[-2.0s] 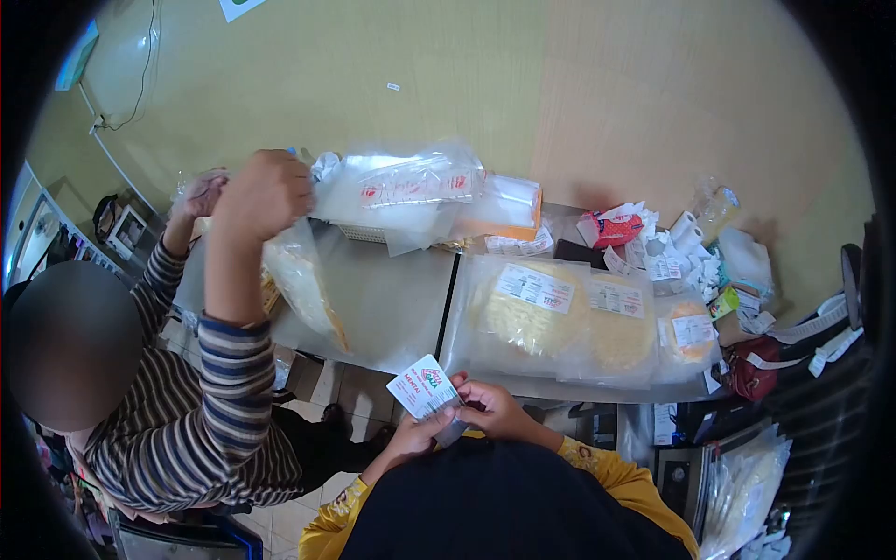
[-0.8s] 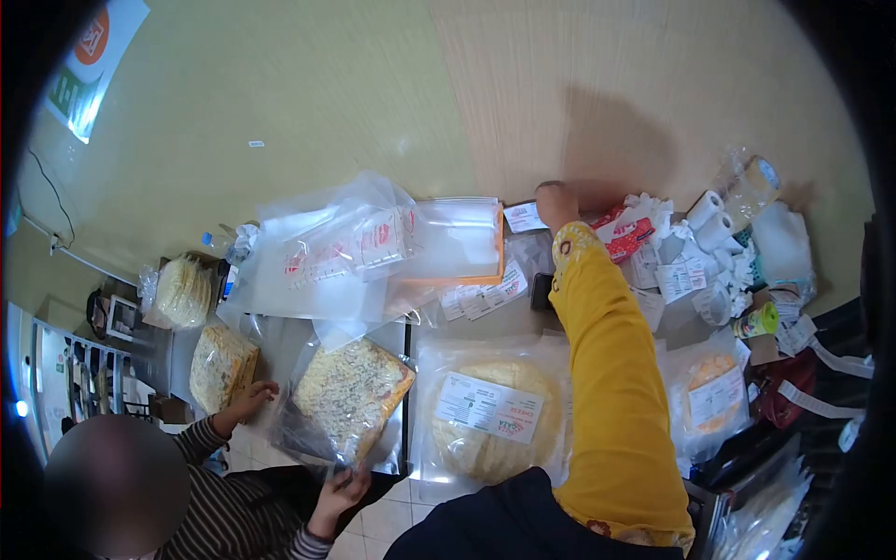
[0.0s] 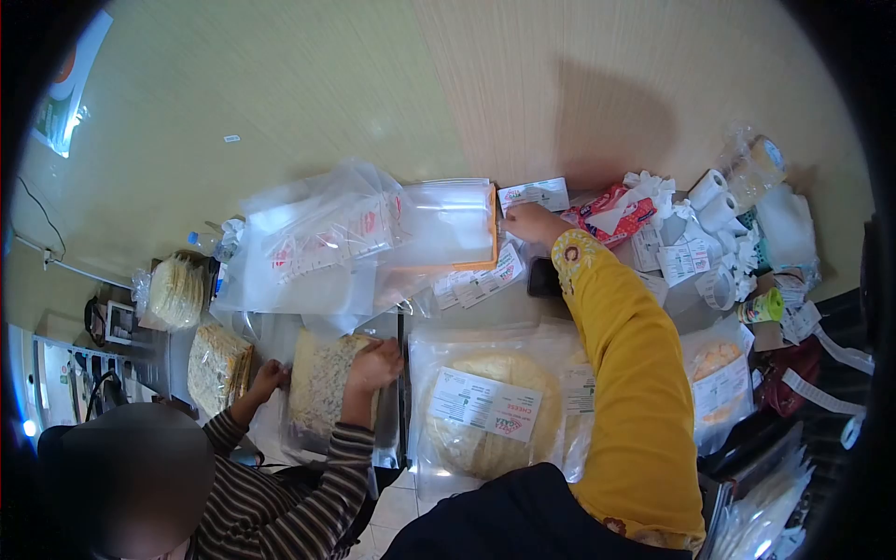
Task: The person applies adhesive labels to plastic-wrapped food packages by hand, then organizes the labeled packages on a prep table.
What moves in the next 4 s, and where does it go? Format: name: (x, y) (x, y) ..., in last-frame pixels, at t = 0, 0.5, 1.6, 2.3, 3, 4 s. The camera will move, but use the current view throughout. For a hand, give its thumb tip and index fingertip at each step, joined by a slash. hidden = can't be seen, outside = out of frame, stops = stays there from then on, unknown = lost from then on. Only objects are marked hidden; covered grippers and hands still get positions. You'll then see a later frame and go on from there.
white labels with green lettering: (489, 277) (489, 277) (489, 277) (493, 293) (487, 298) (482, 302)
left hand: (395, 364)/(396, 354) (385, 418)/(382, 415) (256, 318)/(252, 307) (274, 228)/(283, 214) unknown
right hand: (502, 227)/(507, 223) (514, 253)/(506, 242) (527, 269)/(505, 251) (518, 273)/(503, 273) (517, 295)/(501, 268) (507, 304)/(504, 278)

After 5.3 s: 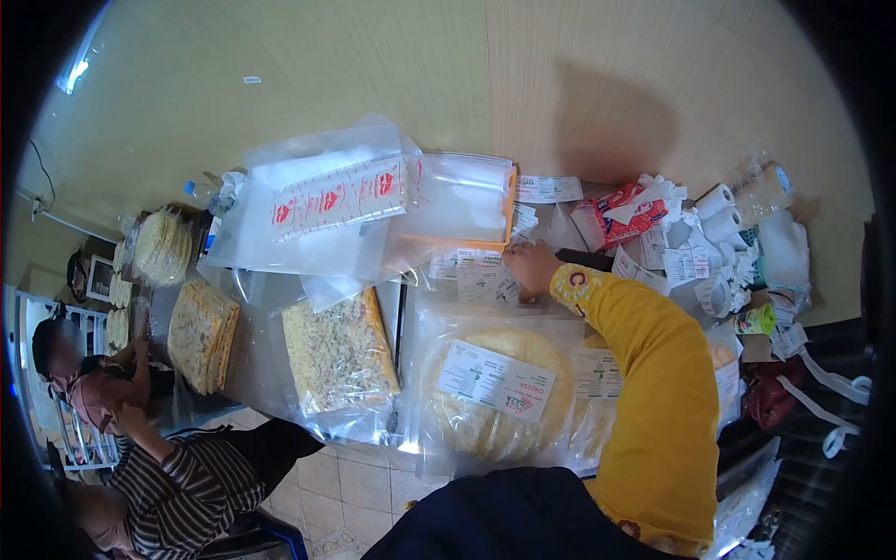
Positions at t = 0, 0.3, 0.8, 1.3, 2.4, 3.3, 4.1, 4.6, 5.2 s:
white labels with green lettering: (490, 281) (496, 287) (360, 383) (338, 432) (350, 478) (333, 468) (334, 444) (500, 259) (481, 211)
white printed product label: (458, 262) (458, 262) (458, 262) (458, 262) (458, 265) (363, 414) hidden hidden hidden
orange basket of clear plastic bags: (466, 203) (466, 203) (466, 203) (466, 203) (466, 203) (466, 203) (466, 203) (467, 200) (474, 183)
right hand: (525, 293)/(513, 265) (521, 284)/(513, 273) (393, 382)/(390, 362) (394, 414)/(407, 408) (494, 278)/(482, 270) (387, 454)/(350, 426) (529, 251)/(531, 230) (554, 245)/(547, 243) (553, 243)/(557, 241)

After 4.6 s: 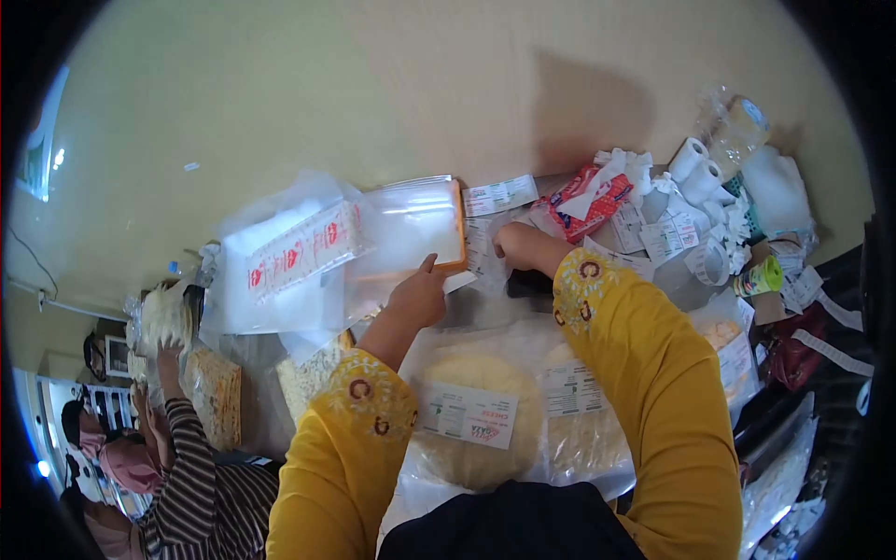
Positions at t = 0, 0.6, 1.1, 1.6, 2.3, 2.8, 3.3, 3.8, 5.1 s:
white labels with green lettering: (456, 281) (426, 240) (420, 230) stops
white labels with red lettering: (480, 248) (480, 248) (479, 254) (468, 266) (469, 268) (465, 271) stops
orange basket of clear plastic bags: (417, 228) (419, 211) stops
left hand: (436, 294)/(439, 281) (427, 248)/(426, 242) (422, 234)/(421, 232) stops
right hand: (510, 255)/(503, 254) (508, 253)/(514, 249) (495, 249)/(507, 252) (473, 267)/(474, 258) (469, 263)/(458, 224) (468, 263)/(454, 226) (464, 259)/(447, 231) (462, 254)/(452, 228) (480, 253)/(472, 251)

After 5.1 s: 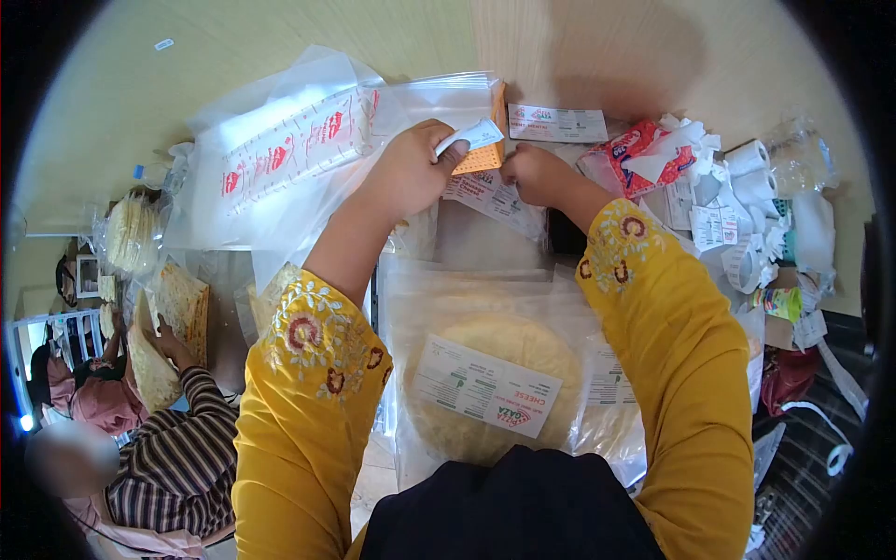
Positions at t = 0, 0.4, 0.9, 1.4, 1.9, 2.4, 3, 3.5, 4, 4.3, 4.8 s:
white labels with green lettering: (469, 137) (470, 140) (471, 142) (470, 142) (416, 176) (340, 517) (390, 525) (373, 550) outside outside (282, 554)
white labels with red lettering: (493, 199) (496, 201) (500, 202) (487, 215) (615, 189) (374, 534) (406, 542) outside outside outside outside
orange basket of clear plastic bags: (452, 122) (451, 121) (449, 121) (447, 119) (442, 143) stops
left hand: (463, 147)/(455, 142) (464, 148)/(459, 150) (466, 152)/(457, 148) (464, 148)/(456, 147) (433, 169)/(460, 153) (331, 548)/(388, 504) (311, 536)/(323, 515) (329, 540)/(340, 525) (337, 551)/(351, 542) (332, 552)/(341, 534) (289, 559)/(317, 547)
right hand: (521, 185)/(510, 180) (510, 197)/(508, 158) (505, 207)/(496, 157) (514, 205)/(503, 201) (630, 242)/(629, 216) (392, 556)/(391, 522) (418, 559)/(417, 539) outside outside outside outside

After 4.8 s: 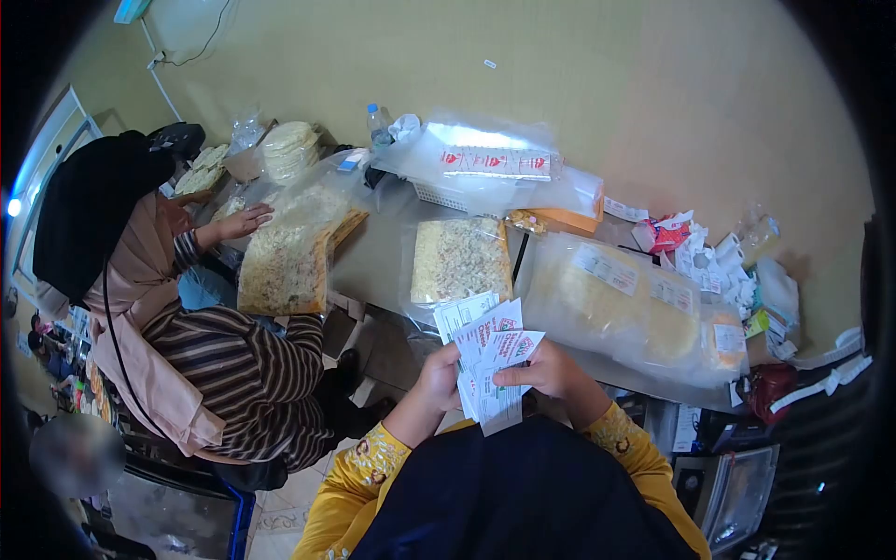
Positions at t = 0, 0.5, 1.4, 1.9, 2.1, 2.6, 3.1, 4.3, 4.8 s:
white labels with green lettering: (463, 319) (480, 342) (501, 343) (482, 348) (484, 349) (493, 355) (502, 367) (494, 344) (508, 323)
white labels with red lettering: (497, 364) (553, 327) (542, 348) (549, 372) (552, 375) (561, 344) (552, 350) (625, 215) (623, 212)
left hand: (462, 333)/(498, 327) (487, 326)/(499, 312) (518, 355)/(520, 339) (466, 324)/(502, 323) (467, 323)/(503, 323) (490, 334)/(515, 333) (512, 360)/(516, 352) (492, 330)/(494, 331) (509, 312)/(502, 306)
right hand: (500, 380)/(486, 346) (556, 350)/(555, 329) (544, 345)/(545, 329) (550, 389)/(548, 368) (554, 389)/(551, 370) (566, 363)/(565, 349) (548, 370)/(551, 356) (624, 220)/(624, 218) (621, 217)/(616, 214)

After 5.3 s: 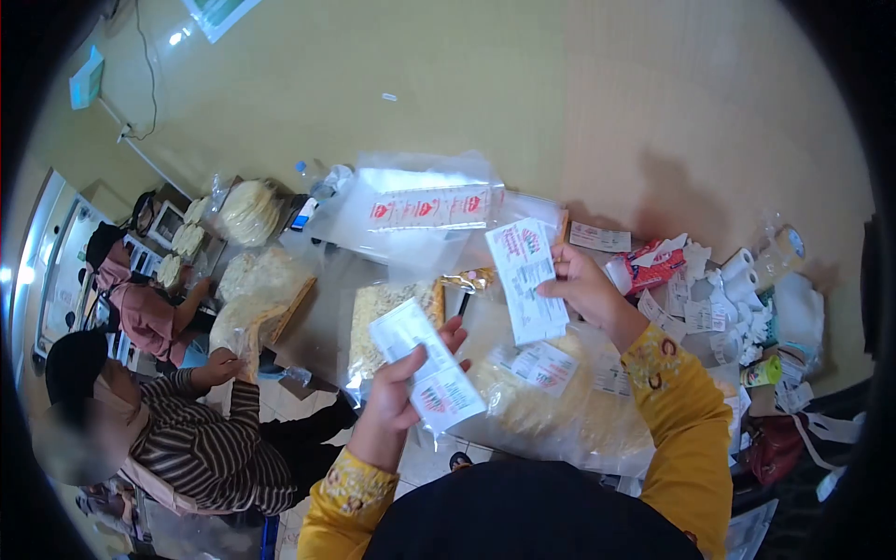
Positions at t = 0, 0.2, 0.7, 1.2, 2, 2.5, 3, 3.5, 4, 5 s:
white labels with green lettering: (427, 364) (448, 373) (444, 414) (425, 416) (407, 427) (416, 423) (442, 345) (510, 288) (600, 244) (598, 235)
white labels with red lettering: (528, 280) (490, 315) (498, 417) (555, 335) (557, 287) stops
orange basket of clear plastic bags: (532, 220) (532, 220) (532, 220) (532, 220) (532, 220) (532, 220) (532, 220) (532, 220) (525, 232) (518, 236)
left hand: (420, 353)/(450, 332) (447, 361)/(468, 343) (448, 411)/(469, 403) (432, 410)/(457, 392) (404, 420)/(421, 409) (414, 412)/(432, 403) (432, 328)/(446, 310) (486, 296)/(492, 283) (547, 276)/(545, 255) (540, 264)/(546, 255)
right hand: (540, 290)/(538, 261) (495, 339)/(499, 309) (502, 376)/(484, 352) (576, 330)/(568, 315) (569, 287)/(568, 290) (549, 282)/(550, 284) (501, 329)/(485, 319) (531, 298)/(522, 290) (610, 241)/(610, 240) (576, 234)/(576, 231)

